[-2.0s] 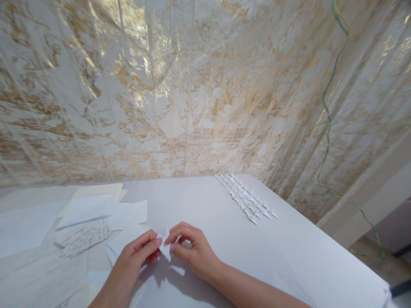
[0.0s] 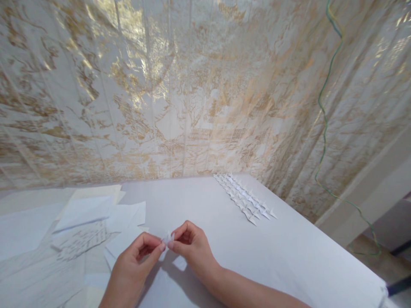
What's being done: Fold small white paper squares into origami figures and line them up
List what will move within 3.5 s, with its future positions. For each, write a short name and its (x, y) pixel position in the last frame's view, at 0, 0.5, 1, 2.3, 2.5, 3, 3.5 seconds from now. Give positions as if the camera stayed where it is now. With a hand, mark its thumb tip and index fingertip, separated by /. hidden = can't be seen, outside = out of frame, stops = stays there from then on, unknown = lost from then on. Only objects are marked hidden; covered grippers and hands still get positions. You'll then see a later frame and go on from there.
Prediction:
left hand: (166, 242)/(158, 252) (166, 246)/(159, 252) (172, 247)/(171, 251) (172, 247)/(166, 264) (171, 249)/(164, 265) (171, 251)/(158, 262) (168, 244)/(164, 254)
right hand: (163, 246)/(176, 240) (162, 244)/(167, 249) (165, 244)/(167, 249) (164, 247)/(172, 236) (164, 243)/(170, 246) (166, 240)/(173, 246) (168, 235)/(172, 233)

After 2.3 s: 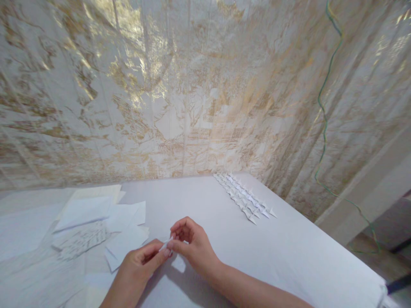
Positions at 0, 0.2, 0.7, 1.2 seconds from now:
left hand: (172, 247)/(166, 263) (171, 248)/(164, 264) (171, 251)/(158, 261) (168, 244)/(165, 253)
right hand: (164, 246)/(172, 236) (164, 243)/(170, 245) (166, 240)/(173, 245) (168, 235)/(172, 233)

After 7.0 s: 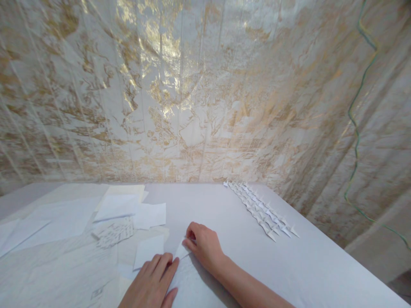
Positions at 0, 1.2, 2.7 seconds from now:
white paper square: (182, 251) (187, 248) (184, 284)
left hand: (167, 287)/(178, 264) (175, 289)/(182, 263) (170, 270)/(172, 285)
right hand: (187, 241)/(186, 239) (208, 242)/(197, 236) (199, 273)/(181, 280)

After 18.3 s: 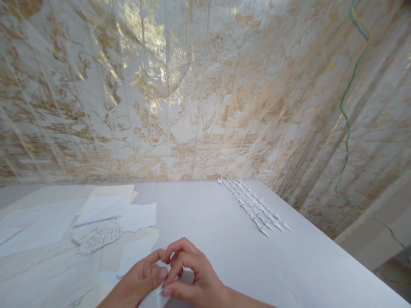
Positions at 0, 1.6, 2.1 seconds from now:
white paper square: (158, 291) (165, 260) (169, 260)
left hand: (169, 267)/(175, 267) (167, 262)/(165, 267) unknown
right hand: (159, 302)/(171, 293) (171, 265)/(176, 265) (170, 262)/(181, 269)

